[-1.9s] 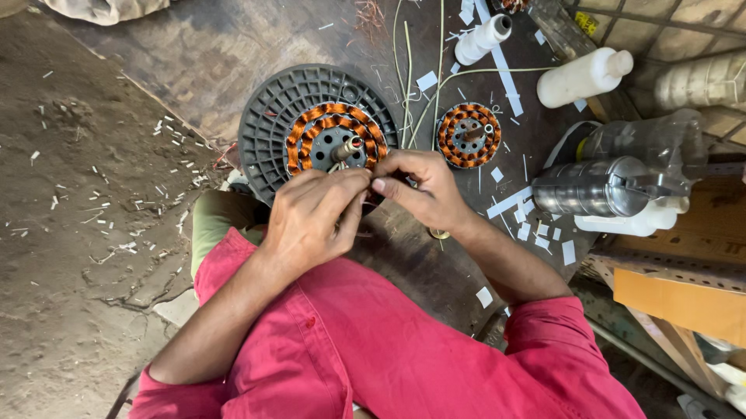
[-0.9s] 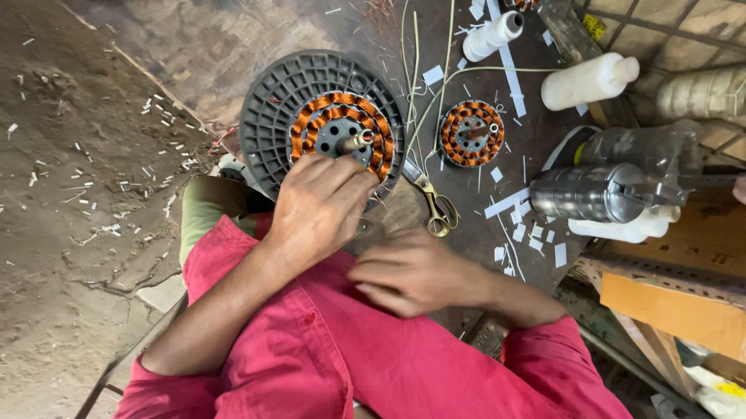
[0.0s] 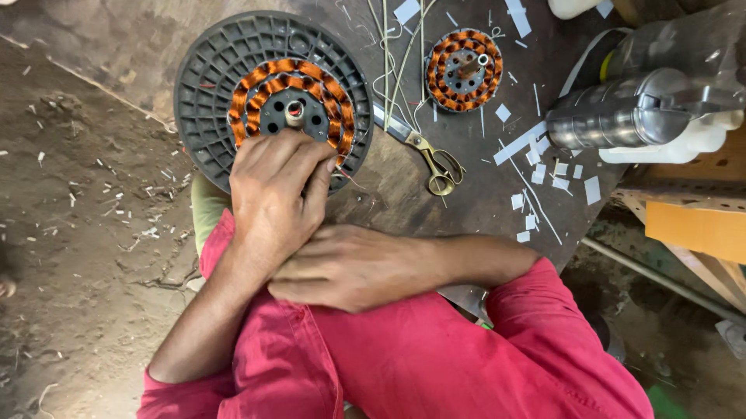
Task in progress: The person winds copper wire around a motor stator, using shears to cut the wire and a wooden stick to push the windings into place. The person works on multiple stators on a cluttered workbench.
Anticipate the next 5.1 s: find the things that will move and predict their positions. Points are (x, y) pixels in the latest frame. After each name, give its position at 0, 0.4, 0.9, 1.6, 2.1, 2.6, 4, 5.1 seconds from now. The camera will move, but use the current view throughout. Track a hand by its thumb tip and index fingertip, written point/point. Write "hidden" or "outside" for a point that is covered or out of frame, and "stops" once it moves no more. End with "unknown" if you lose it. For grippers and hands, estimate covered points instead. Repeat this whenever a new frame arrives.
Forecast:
thin pale tying strand: (353, 183) (342, 171) (350, 169) (358, 155) (355, 163) (348, 166) (355, 173) (356, 172)
left hand: (334, 162)/(330, 154) (332, 171)/(330, 160) (336, 174)/(334, 165) (336, 183)/(334, 169) stops
right hand: (309, 295)/(283, 290) (363, 166)/(347, 165) (355, 160)/(360, 168) (380, 139)/(380, 135) (363, 162)/(369, 173) (369, 175)/(363, 177) (370, 174)/(369, 167) (373, 170)/(370, 164)

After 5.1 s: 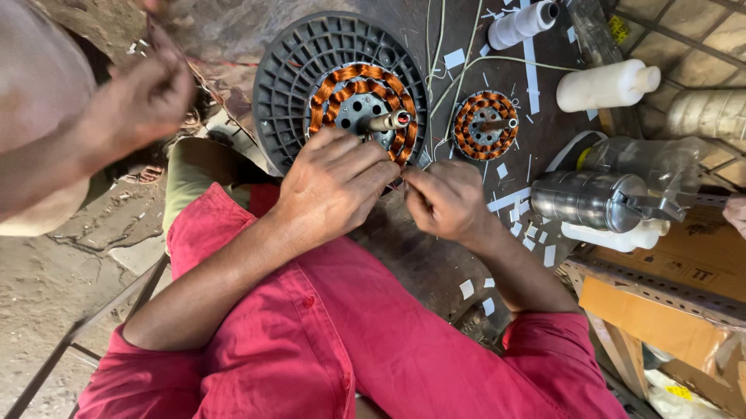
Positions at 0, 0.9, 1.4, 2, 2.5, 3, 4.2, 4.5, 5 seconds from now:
thin pale tying strand: (401, 176) (401, 176) (399, 175) (400, 180) (401, 177) (401, 177) (399, 175) (431, 167) (426, 166)
left hand: (384, 183)/(390, 170) (383, 182)/(388, 169) (385, 179)/(388, 168) (384, 180)/(388, 169) (385, 181)/(389, 170) (383, 178)/(388, 169) (379, 179)/(386, 168) (364, 193)/(383, 140) (380, 172)/(377, 139)
right hand: (410, 179)/(410, 172) (401, 184)/(402, 181) (411, 177)/(406, 182) (405, 186)/(403, 182) (405, 178)/(411, 173) (409, 180)/(401, 186) (413, 175)/(412, 186) (476, 176)/(477, 174) (425, 185)/(426, 176)

